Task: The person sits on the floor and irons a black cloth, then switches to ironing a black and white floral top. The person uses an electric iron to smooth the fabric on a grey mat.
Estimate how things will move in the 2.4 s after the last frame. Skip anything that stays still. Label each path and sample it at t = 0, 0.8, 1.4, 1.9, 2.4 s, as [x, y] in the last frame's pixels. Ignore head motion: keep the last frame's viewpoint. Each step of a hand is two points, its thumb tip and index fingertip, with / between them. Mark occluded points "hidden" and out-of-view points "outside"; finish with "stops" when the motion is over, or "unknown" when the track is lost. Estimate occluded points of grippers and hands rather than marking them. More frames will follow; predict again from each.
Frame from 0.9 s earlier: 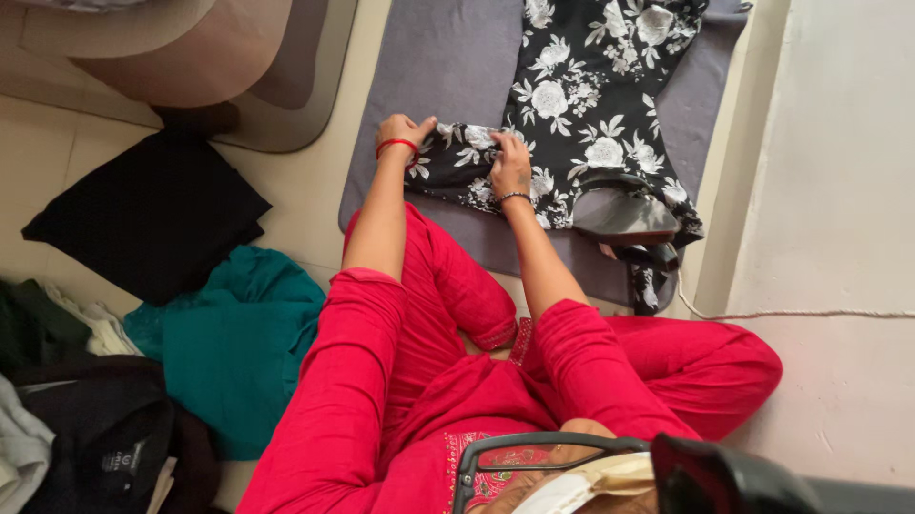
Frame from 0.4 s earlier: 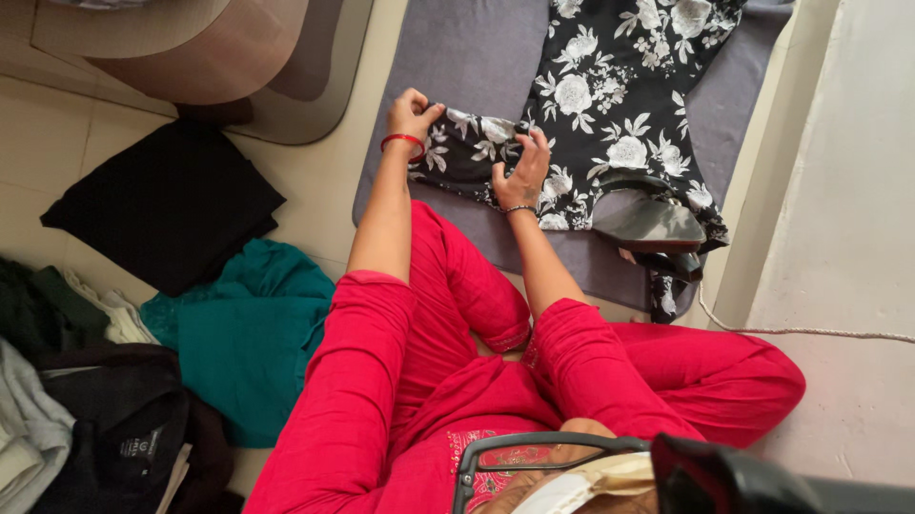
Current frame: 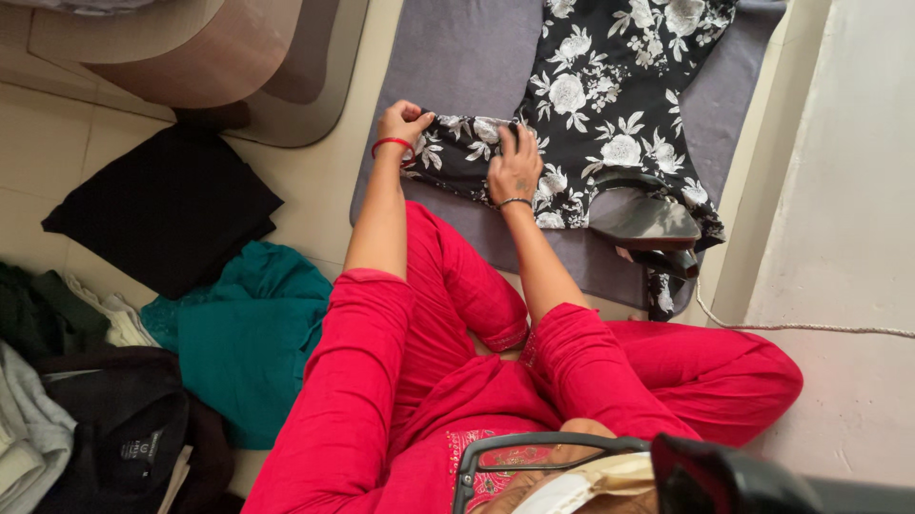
left hand: [429, 117]/[418, 113] [444, 133]/[423, 128] [422, 160]/[430, 133] [411, 188]/[417, 115] [424, 176]/[414, 110]
right hand: [503, 156]/[508, 126] [522, 125]/[522, 117] [483, 159]/[492, 124] [459, 190]/[481, 125] [528, 194]/[535, 181]

